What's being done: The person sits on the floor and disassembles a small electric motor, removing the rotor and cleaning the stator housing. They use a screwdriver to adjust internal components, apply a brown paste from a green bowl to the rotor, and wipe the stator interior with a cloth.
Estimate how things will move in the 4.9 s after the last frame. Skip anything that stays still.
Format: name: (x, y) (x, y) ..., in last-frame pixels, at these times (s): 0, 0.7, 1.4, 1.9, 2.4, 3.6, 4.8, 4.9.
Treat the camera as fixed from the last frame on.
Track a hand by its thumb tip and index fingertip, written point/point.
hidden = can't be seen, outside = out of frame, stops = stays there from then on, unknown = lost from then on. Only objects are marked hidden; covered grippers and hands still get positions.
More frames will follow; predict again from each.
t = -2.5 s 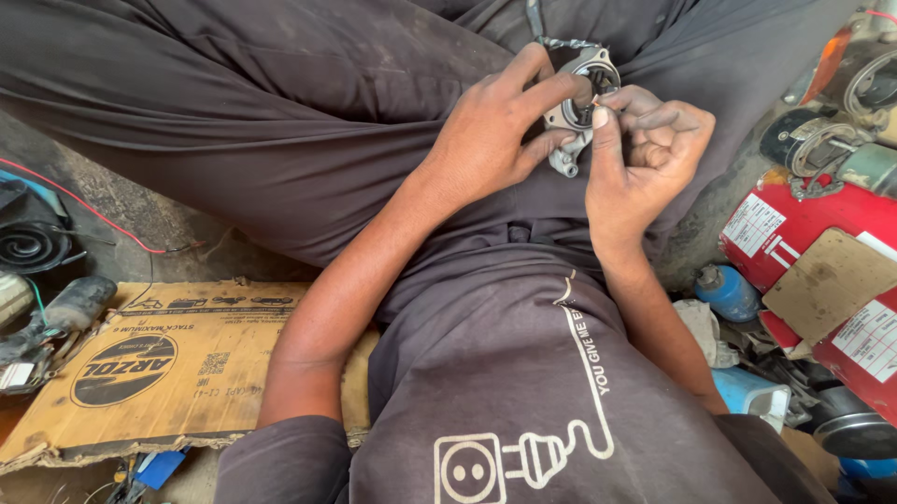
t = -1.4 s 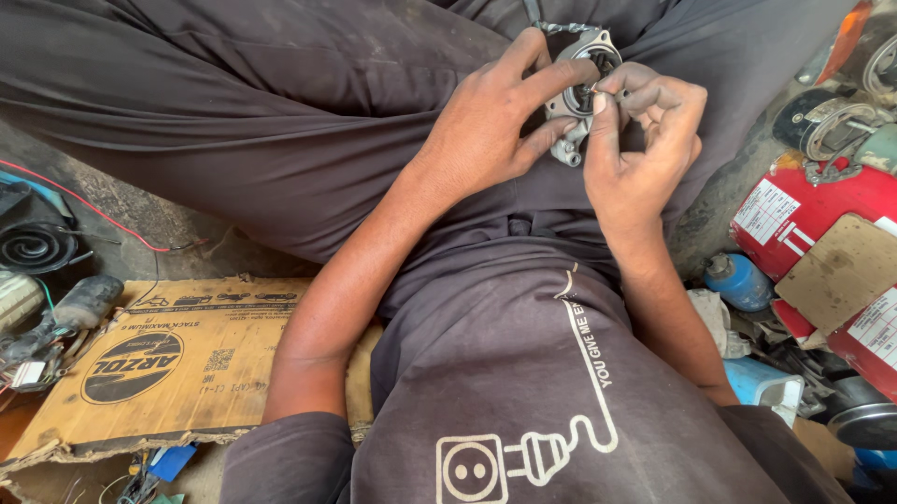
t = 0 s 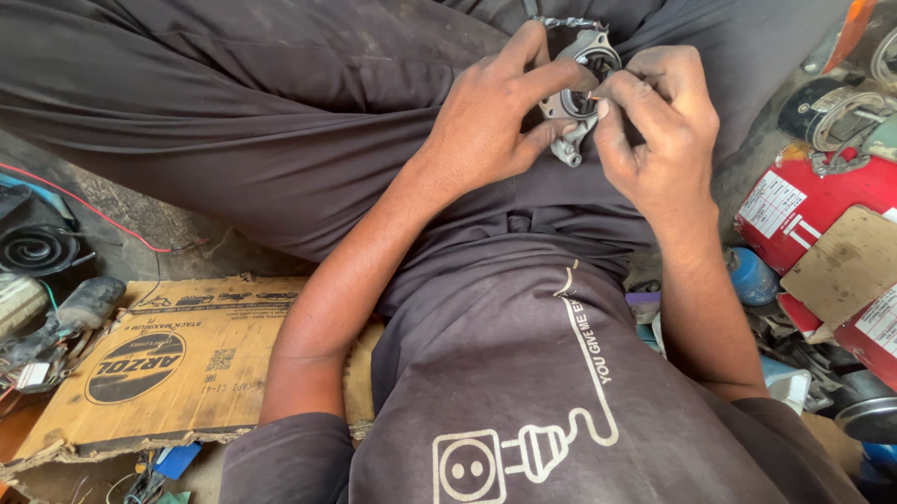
left hand: (563, 133)/(583, 85) (572, 126)/(584, 82) (579, 131)/(582, 77) (576, 125)/(585, 78) (580, 124)/(583, 78) (581, 131)/(582, 86) (563, 128)/(566, 81) (563, 126)/(567, 81)
right hand: (605, 104)/(609, 98) (597, 106)/(608, 100) (601, 99)/(610, 93) (603, 106)/(608, 89) (607, 105)/(617, 89) (602, 103)/(611, 90) (590, 101)/(605, 77) (590, 101)/(603, 76)

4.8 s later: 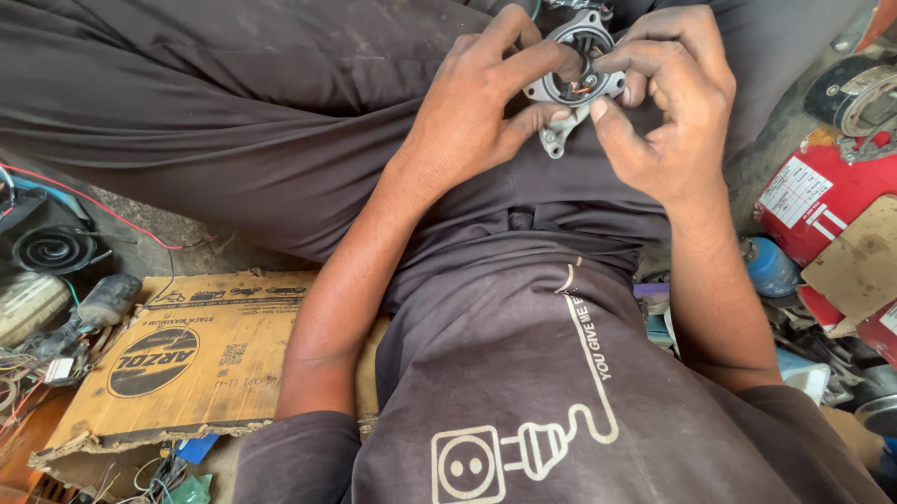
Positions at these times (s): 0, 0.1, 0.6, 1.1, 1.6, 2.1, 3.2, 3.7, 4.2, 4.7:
silver motor housing with wire lead: (575, 77) (576, 78) (577, 77) (578, 76) (577, 76) (575, 79) (582, 73) (577, 78) (575, 65) (560, 18)
left hand: (568, 120)/(570, 72) (568, 118)/(571, 72) (572, 121)/(575, 71) (575, 122)/(576, 71) (575, 122)/(576, 67) (573, 119)/(572, 67) (577, 114)/(581, 46) (572, 116)/(571, 56) (565, 116)/(562, 72) (552, 85)/(531, 51)
right hand: (596, 92)/(612, 66) (596, 92)/(610, 66) (600, 97)/(610, 66) (607, 97)/(609, 64) (600, 100)/(609, 67) (589, 97)/(600, 77) (607, 110)/(613, 100) (597, 117)/(604, 100) (593, 93)/(604, 69) (573, 50)/(593, 29)

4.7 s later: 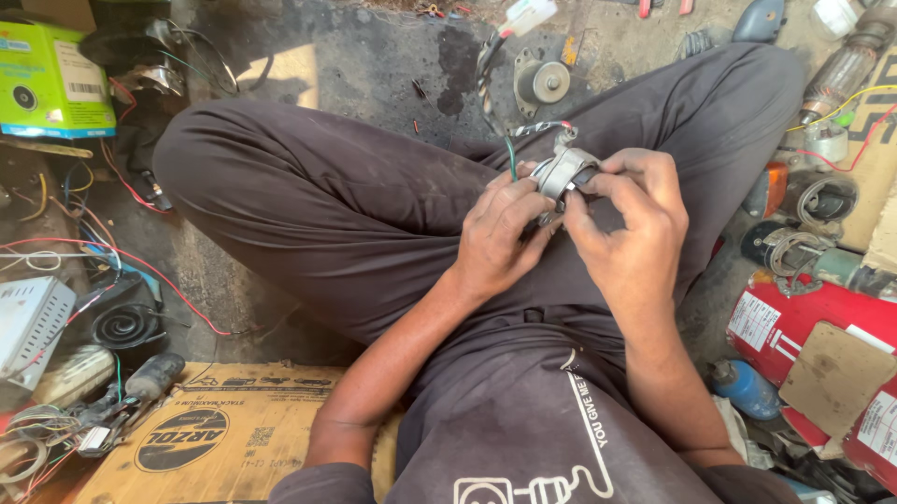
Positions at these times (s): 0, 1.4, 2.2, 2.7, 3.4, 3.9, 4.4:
silver motor housing with wire lead: (563, 178) (569, 233) (445, 199) (474, 136) (485, 131) stops
hacksaw blade with yellow tip: (576, 28) (576, 28) (576, 28) (587, 26) (747, 189) (496, 78) (571, 104)
left hand: (557, 220)/(545, 196) (576, 248)/(561, 171) (465, 190)/(491, 144) (438, 121)/(456, 97) (440, 98)/(470, 90) (441, 98)/(463, 88) (458, 108)/(473, 90)
right hand: (573, 197)/(587, 185) (631, 213)/(617, 183) (576, 201)/(589, 195) (581, 7)/(604, 16) (633, 165)/(644, 145) (525, 145)/(532, 134) (525, 145)/(538, 147)

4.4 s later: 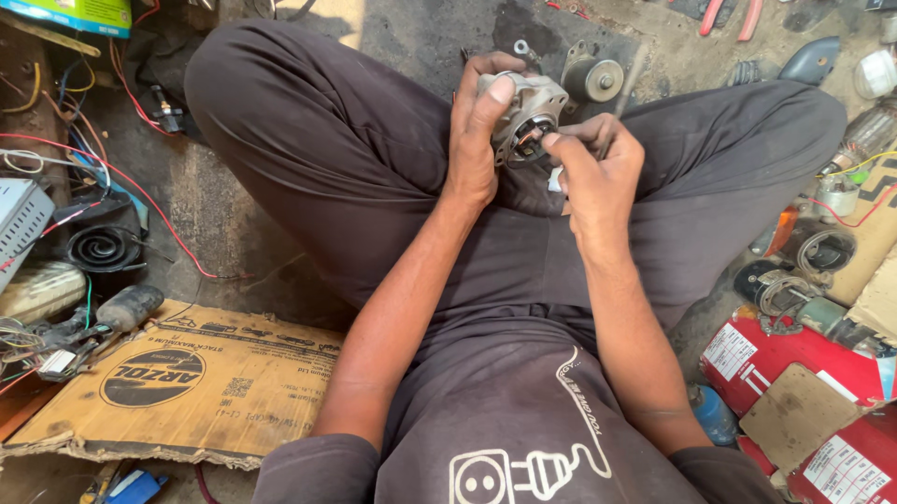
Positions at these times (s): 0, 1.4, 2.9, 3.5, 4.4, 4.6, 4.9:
hacksaw blade with yellow tip: (617, 106) (635, 262) (580, 266) (586, 263) (592, 265) (585, 263) (583, 264)
left hand: (502, 87)/(517, 72) (499, 70)/(521, 89) (528, 61)/(536, 64) (544, 64)/(536, 76) (540, 77)/(534, 89) stops
right hand: (556, 140)/(568, 144) (564, 185)/(586, 185) (537, 181)/(541, 176) (542, 182)/(544, 176) stops

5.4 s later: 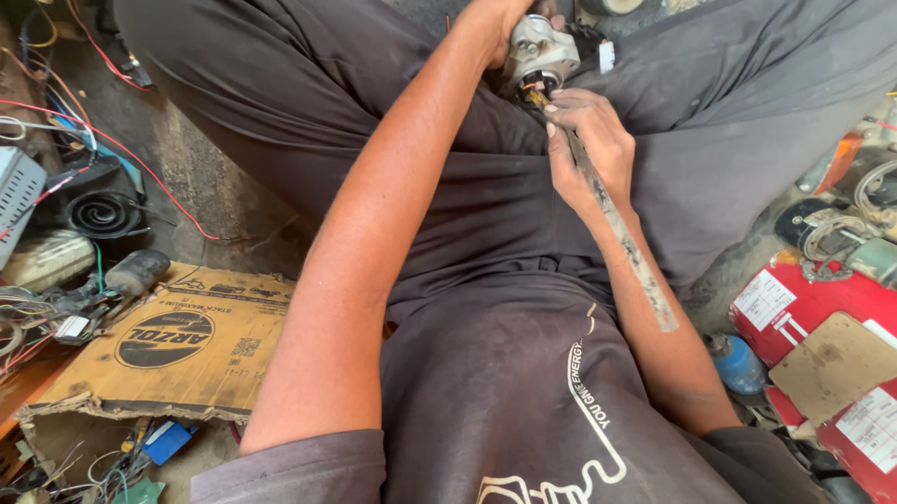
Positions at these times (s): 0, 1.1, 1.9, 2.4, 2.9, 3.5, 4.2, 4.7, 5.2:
silver motor housing with wire lead: (541, 57) (540, 58) (534, 56) (532, 57) (528, 58) (508, 60) (504, 54) stops
hacksaw blade with yellow tip: (605, 210) (612, 210) (601, 211) (609, 210) (607, 210) (591, 195) (585, 184) (592, 183) (601, 173)
left hand: outside/(548, 13) outside/(549, 13) outside/(548, 12) outside/(549, 13) outside/(547, 7) outside outside outside outside
right hand: (557, 125)/(557, 116) (557, 125)/(560, 120) (557, 128)/(555, 117) (557, 132)/(558, 124) (555, 124)/(555, 124) (535, 123)/(537, 112) (533, 117)/(534, 106) (532, 117)/(533, 106) (531, 110)/(534, 100)

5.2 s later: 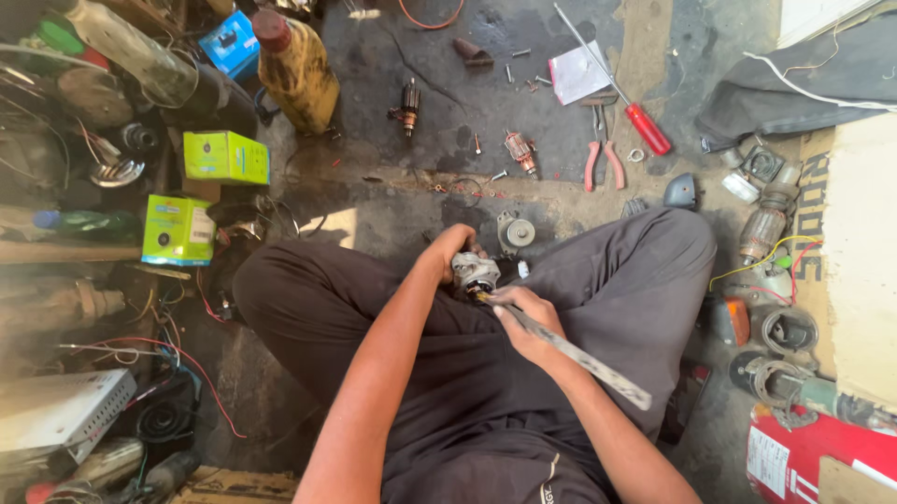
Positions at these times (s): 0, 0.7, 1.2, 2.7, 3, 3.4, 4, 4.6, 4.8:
silver motor housing with wire lead: (474, 274) (481, 275) (483, 273) (487, 275) (487, 275) (485, 274) (462, 248) (471, 240) (477, 244)
hacksaw blade with yellow tip: (565, 347) (567, 348) (560, 361) (567, 361) (568, 361) (568, 362) (622, 219) (581, 141) (581, 141)
left hand: (481, 233)/(474, 238) (484, 236)/(478, 238) (486, 234)/(483, 238) (488, 235)/(485, 237) (487, 234)/(484, 237) (486, 235)/(482, 238) (440, 207)/(440, 216) (438, 199)/(442, 210) (449, 199)/(456, 209)
right hand: (498, 307)/(499, 299) (502, 307)/(503, 300) (503, 311)/(501, 306) (510, 311)/(509, 305) (511, 312)/(508, 304) (510, 313)/(508, 305) (622, 170)/(621, 206) (505, 269)/(503, 253) (500, 281)/(493, 262)

